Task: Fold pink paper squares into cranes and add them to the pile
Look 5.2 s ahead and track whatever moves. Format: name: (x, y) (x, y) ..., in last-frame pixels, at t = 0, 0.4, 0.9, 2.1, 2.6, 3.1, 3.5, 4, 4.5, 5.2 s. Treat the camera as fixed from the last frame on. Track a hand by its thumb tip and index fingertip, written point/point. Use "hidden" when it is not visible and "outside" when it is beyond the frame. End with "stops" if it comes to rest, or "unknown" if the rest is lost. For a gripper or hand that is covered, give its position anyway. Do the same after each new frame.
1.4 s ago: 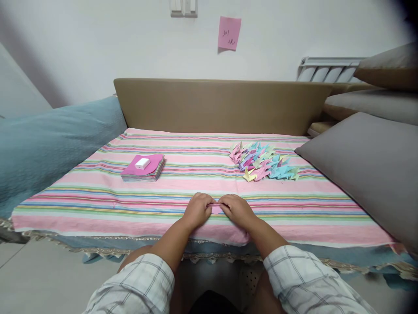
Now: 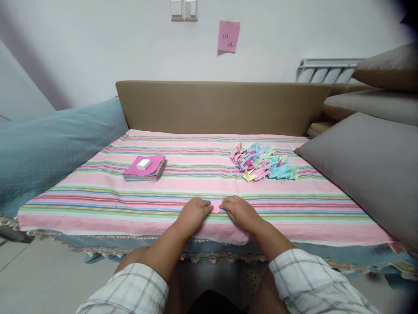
pink origami paper: (216, 207) (217, 207) (216, 208) (216, 209) (216, 209) (216, 209) (216, 208) (216, 209) (216, 208) (217, 197)
right hand: (224, 208)/(218, 209) (232, 208)/(225, 209) (222, 207)/(216, 207) (220, 208)/(217, 208) (222, 212)/(217, 211) (219, 210)/(219, 212) (221, 209)/(221, 212) (219, 208)/(217, 209) (220, 211)/(217, 212) (219, 197)/(217, 199)

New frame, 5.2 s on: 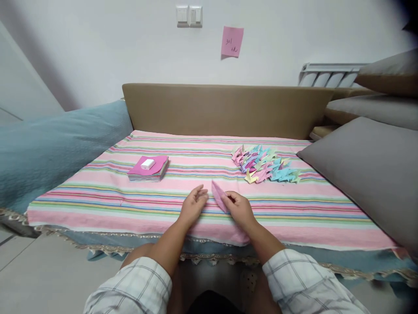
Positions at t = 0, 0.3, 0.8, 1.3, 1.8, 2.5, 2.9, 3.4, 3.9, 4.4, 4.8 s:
pink origami paper: (219, 197) (216, 201) (216, 208) stops
left hand: (208, 196)/(206, 186) (216, 200)/(212, 199) (219, 207)/(214, 201) (213, 207)/(215, 204) (216, 213)/(217, 212) (215, 211)/(212, 213) (216, 210)/(214, 211) (213, 208)/(212, 212) (213, 208)/(212, 211) (211, 212)/(212, 212) (215, 215)/(216, 215)
right hand: (221, 197)/(219, 199) (218, 199)/(217, 201) (217, 202)/(220, 197) (220, 202)/(225, 201) (223, 209)/(220, 209) (220, 209)/(220, 209) (220, 208)/(220, 209) (218, 208)/(220, 208) (220, 206)/(221, 207) (222, 209)/(218, 211) (222, 213)/(218, 214)

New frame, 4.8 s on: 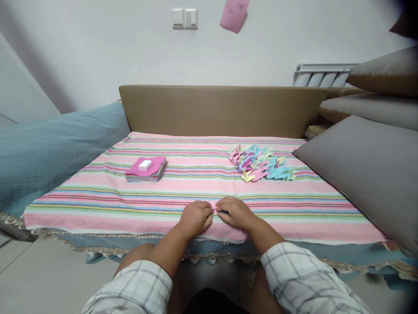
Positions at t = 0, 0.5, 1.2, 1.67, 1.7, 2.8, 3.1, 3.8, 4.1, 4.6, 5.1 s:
pink origami paper: (215, 209) (214, 209) (215, 208) (215, 209) (215, 209) (214, 210) (214, 208) (211, 202) (209, 204) (209, 207) (209, 208)
left hand: (213, 214)/(214, 214) (212, 211)/(209, 214) (210, 211)/(208, 212) (211, 209)/(212, 211) (211, 209)/(212, 211) (211, 213)/(213, 214) (209, 212)/(210, 215) (210, 199)/(210, 201) (211, 201)/(209, 201) (213, 205)/(210, 204) (214, 207)/(209, 207)
right hand: (219, 213)/(215, 213) (218, 209)/(218, 213) (217, 209)/(215, 207) (216, 210)/(214, 209) (216, 210)/(215, 209) (216, 211)/(213, 212) (217, 211)/(214, 211) (212, 202)/(214, 202) (211, 203)/(211, 205) stops

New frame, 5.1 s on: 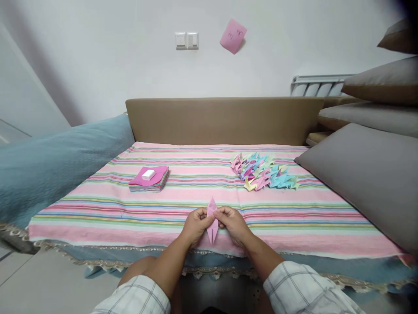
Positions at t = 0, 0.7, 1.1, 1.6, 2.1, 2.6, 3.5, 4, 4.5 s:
pink origami paper: (212, 219) (217, 227) (210, 220) (214, 218) (214, 224) (214, 226) (215, 225) stops
left hand: (218, 218)/(212, 217) (224, 230)/(217, 224) (215, 216)/(208, 214) (210, 217)/(212, 218) (211, 227)/(214, 227) (211, 229)/(217, 215) (211, 229)/(214, 215) (207, 231)/(214, 219) (213, 227)/(215, 220)
right hand: (214, 212)/(216, 216) (221, 204)/(220, 215) (213, 218)/(213, 215) (220, 215)/(216, 215) (218, 218)/(213, 217) (217, 219)/(213, 217) (221, 221)/(214, 219) (222, 226)/(214, 221) (220, 220)/(215, 220)

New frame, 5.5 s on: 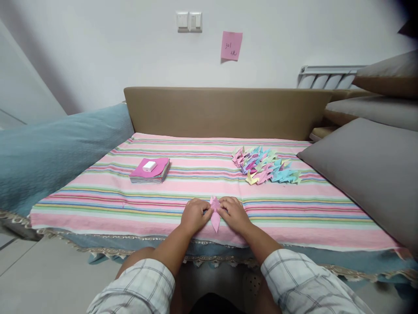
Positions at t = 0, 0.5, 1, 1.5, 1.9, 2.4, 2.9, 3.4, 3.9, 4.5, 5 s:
left hand: (213, 209)/(211, 214) (212, 208)/(210, 211) (212, 207)/(209, 211) (211, 208)/(209, 209) (213, 209)/(213, 203) (212, 210)/(212, 200) (212, 209)/(211, 198) (211, 209)/(208, 198) (214, 210)/(209, 196) (216, 211)/(205, 209) (215, 213)/(217, 211)
right hand: (217, 209)/(219, 211) (217, 208)/(220, 211) (218, 208)/(219, 206) (217, 208)/(213, 200) (217, 207)/(213, 200) (217, 208)/(213, 199) (217, 208)/(216, 205) (217, 208)/(215, 200) (218, 209)/(217, 199) (219, 212)/(218, 210) (221, 208)/(220, 209)

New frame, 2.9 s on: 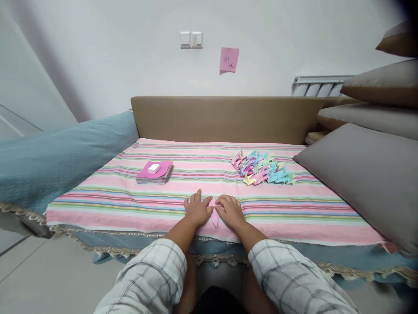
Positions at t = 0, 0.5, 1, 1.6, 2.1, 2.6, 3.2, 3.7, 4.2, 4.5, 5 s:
pink origami paper: (214, 215) (214, 214) (214, 213) (215, 214) (218, 210) (214, 210) (216, 214) (217, 215) (215, 206) stops
left hand: (212, 207)/(212, 198) (211, 208)/(208, 198) (213, 208)/(209, 195) (215, 208)/(206, 206) (215, 210)/(217, 208) (215, 207)/(216, 205) (206, 216)/(214, 212) (214, 220)/(217, 213) (216, 214)/(215, 215) (215, 209)/(214, 215) (214, 210)/(212, 212)
right hand: (216, 206)/(215, 204) (217, 207)/(215, 200) (217, 207)/(216, 198) (218, 208)/(217, 208) (220, 205)/(219, 207) (218, 211)/(213, 208) (220, 211)/(215, 209) (224, 216)/(217, 212) (220, 212)/(219, 212) (221, 208)/(220, 211) (220, 208)/(221, 213)

